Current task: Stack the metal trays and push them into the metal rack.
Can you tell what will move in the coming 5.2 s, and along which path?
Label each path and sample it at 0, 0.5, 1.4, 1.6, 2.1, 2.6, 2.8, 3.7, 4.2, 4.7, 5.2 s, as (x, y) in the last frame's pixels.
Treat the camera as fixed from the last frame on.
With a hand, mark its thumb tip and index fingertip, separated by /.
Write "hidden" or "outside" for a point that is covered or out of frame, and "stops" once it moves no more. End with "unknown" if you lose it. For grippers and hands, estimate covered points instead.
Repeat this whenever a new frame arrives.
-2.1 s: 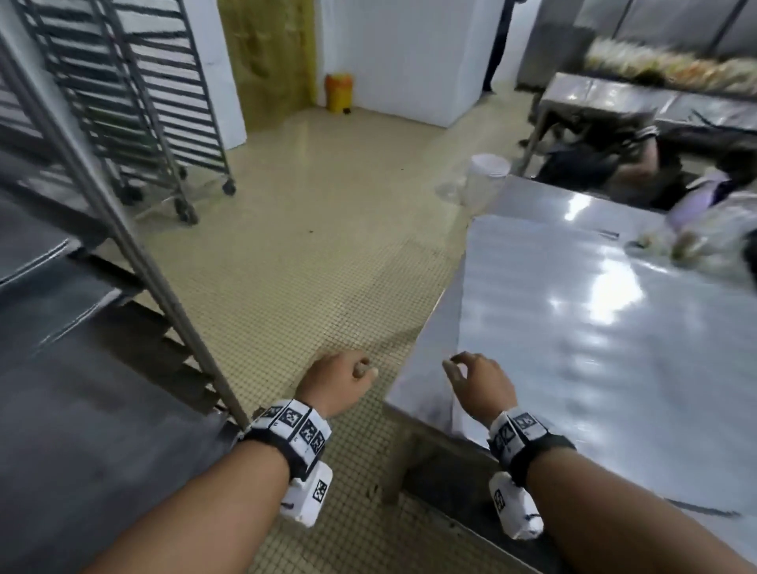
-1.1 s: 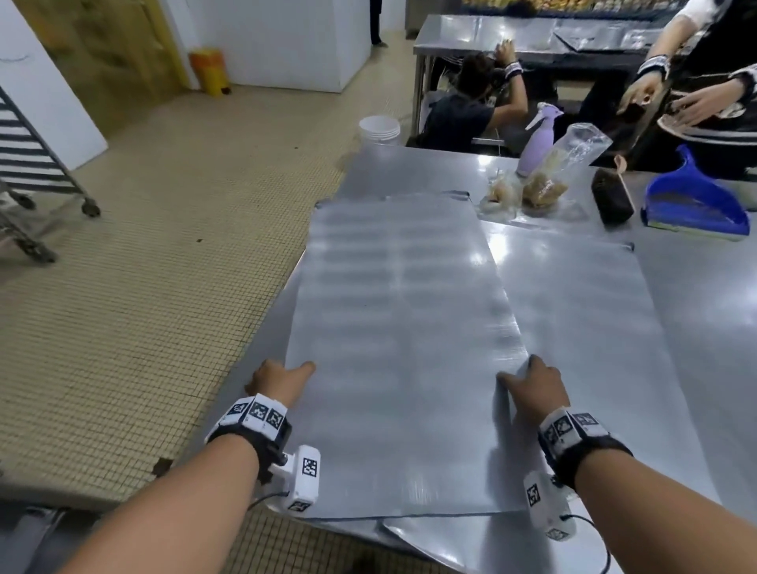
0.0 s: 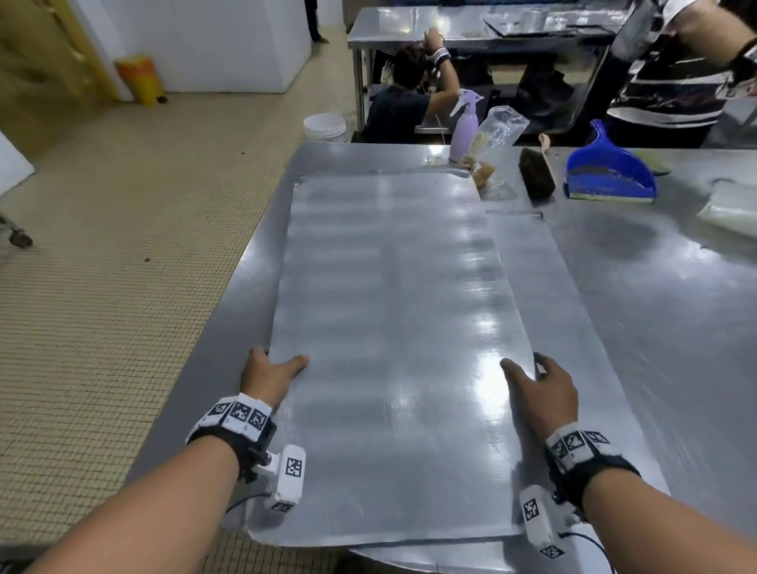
flat metal tray: (393, 320) (469, 321) (498, 334) (506, 337) (508, 350) (522, 384) (520, 401) (556, 455) (644, 545) (649, 564) (615, 517)
flat metal tray: (558, 343) (558, 343) (558, 343) (558, 343) (558, 343) (558, 343) (558, 343) (498, 399) (545, 448) (552, 467) (540, 453)
left hand: (312, 354)/(279, 356) (379, 345)/(352, 336) (382, 374)/(383, 371) (388, 385)/(387, 381) (407, 402)/(380, 397) outside/(462, 524) outside/(469, 549) outside/(382, 566) outside outside outside
right hand: (506, 361)/(524, 356) (580, 364)/(602, 360) (599, 388)/(616, 389) (604, 391)/(621, 389) (619, 411)/(631, 415) (565, 542)/(573, 528) outside/(573, 563) outside/(712, 555) outside outside outside

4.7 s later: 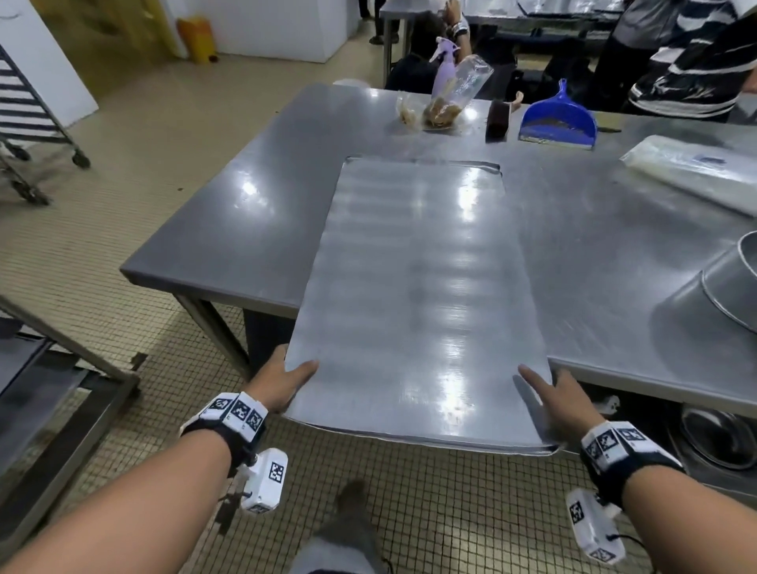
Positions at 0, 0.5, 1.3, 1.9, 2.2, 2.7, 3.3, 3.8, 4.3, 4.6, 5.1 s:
flat metal tray: (421, 282) (419, 274) (429, 313) (409, 284) (325, 164) outside outside outside outside outside outside
flat metal tray: (421, 290) (419, 284) (427, 320) (408, 291) (329, 177) outside outside outside outside outside outside
left hand: (318, 362)/(301, 350) (323, 331)/(310, 325) (306, 359)/(307, 364) (291, 351)/(284, 353) (205, 261)/(196, 262) outside outside unknown
right hand: (515, 369)/(539, 370) (524, 352)/(542, 358) (548, 389)/(551, 393) (542, 348)/(549, 348) (476, 230)/(486, 231) (301, 52)/(314, 68) (31, 40)/(58, 55) outside/(4, 138) (36, 193)/(86, 197) (52, 210)/(105, 211) (62, 228)/(124, 225)

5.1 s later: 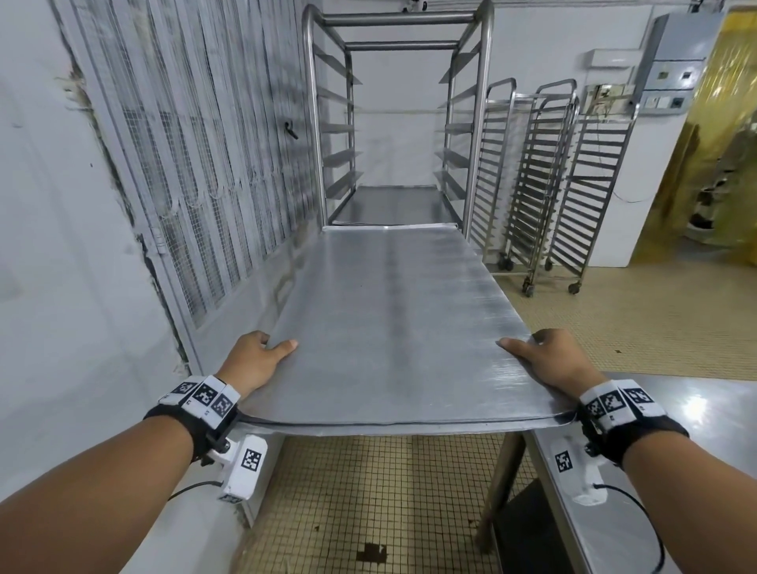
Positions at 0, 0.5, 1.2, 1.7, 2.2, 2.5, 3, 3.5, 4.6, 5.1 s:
flat metal tray: (397, 308) (393, 331) (383, 315) (378, 301) (392, 290) (396, 281) (392, 270) (391, 272) (392, 262) (391, 262)
flat metal tray: (397, 316) (394, 339) (383, 322) (378, 307) (392, 295) (396, 286) (393, 274) (391, 276) (392, 266) (391, 265)
left hand: (299, 337)/(277, 342) (304, 370)/(286, 376) (312, 343)/(294, 349) (319, 334)/(307, 333) (338, 317)/(326, 320) (346, 303)/(328, 311) (347, 287)/(337, 288) (350, 277)/(339, 282) (380, 299)/(379, 301) (377, 296)/(371, 296)
right hand: (500, 339)/(526, 361) (492, 368)/(524, 387) (464, 348)/(488, 367) (445, 337)/(463, 354) (447, 318)/(462, 329) (448, 307)/(462, 315) (439, 288)/(451, 296) (435, 279)/(445, 288) (401, 299)/(402, 298) (404, 299)/(405, 294)

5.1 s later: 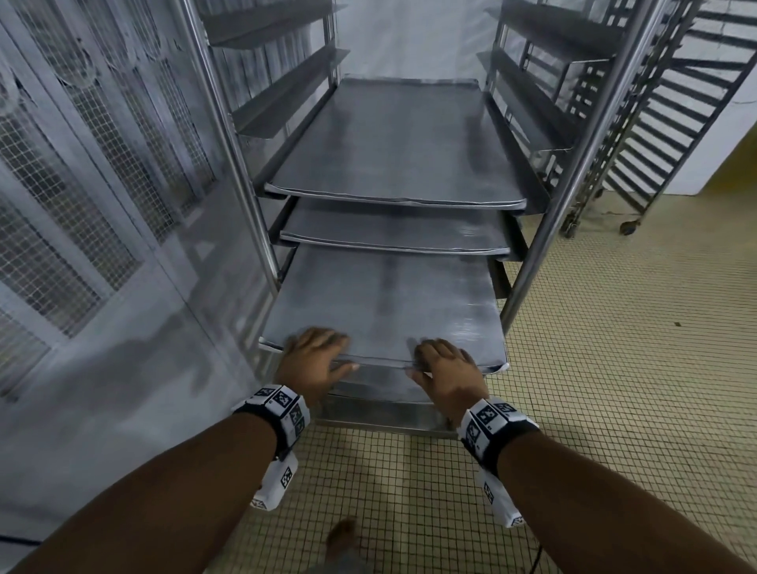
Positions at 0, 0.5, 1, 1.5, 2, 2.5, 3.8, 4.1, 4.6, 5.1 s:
flat metal tray: (388, 284) (394, 275) (386, 267) (385, 268) (387, 257) (387, 257) (386, 189) (371, 180) (367, 159) (371, 133)
flat metal tray: (388, 290) (394, 281) (386, 272) (385, 272) (387, 262) (387, 262) (386, 194) (371, 184) (367, 163) (371, 137)
tall wheeled metal tray rack: (400, 160) (400, 160) (400, 160) (400, 160) (400, 160) (407, 95) (396, 73) (383, 71) (383, 63) (384, 49)
left hand: (356, 361)/(347, 342) (357, 331)/(351, 313) (354, 287)/(354, 281) (348, 292)/(343, 285) (259, 169)/(221, 163) outside outside outside outside outside
right hand: (410, 368)/(413, 346) (421, 336)/(420, 319) (415, 292)/(415, 280) (422, 292)/(427, 274) (573, 158)/(600, 181) outside outside/(583, 3) outside/(556, 2) outside outside

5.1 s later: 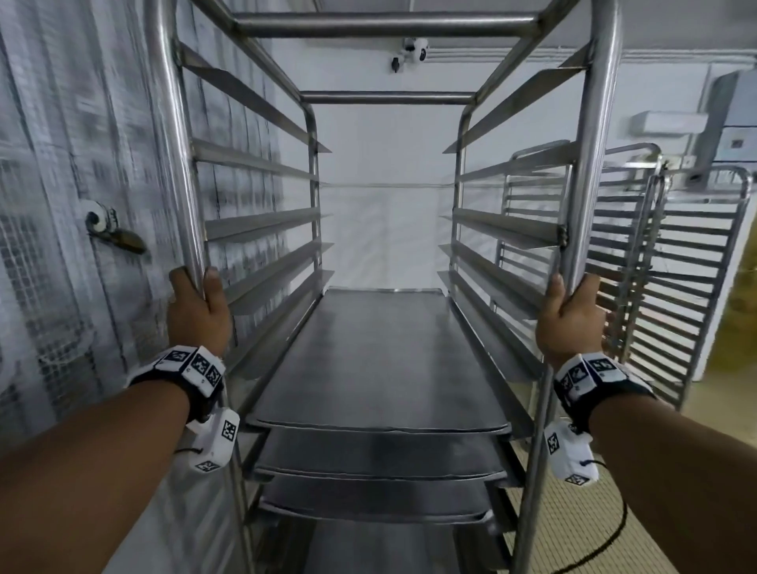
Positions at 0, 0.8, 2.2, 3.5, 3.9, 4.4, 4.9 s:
flat metal tray: (376, 498) (373, 377) (385, 313) (385, 287) (386, 284) stops
flat metal tray: (376, 503) (373, 381) (385, 315) (385, 289) (386, 286) stops
tall wheeled metal tray rack: (383, 331) (379, 281) (387, 256) (387, 245) stops
left hand: (205, 270)/(188, 277) (273, 244)/(262, 249) (323, 228)/(310, 231) (336, 222)/(328, 226) stops
right hand: (562, 276)/(579, 285) (487, 245)/(497, 256) (460, 231)/(467, 238) (440, 223)/(448, 228) stops

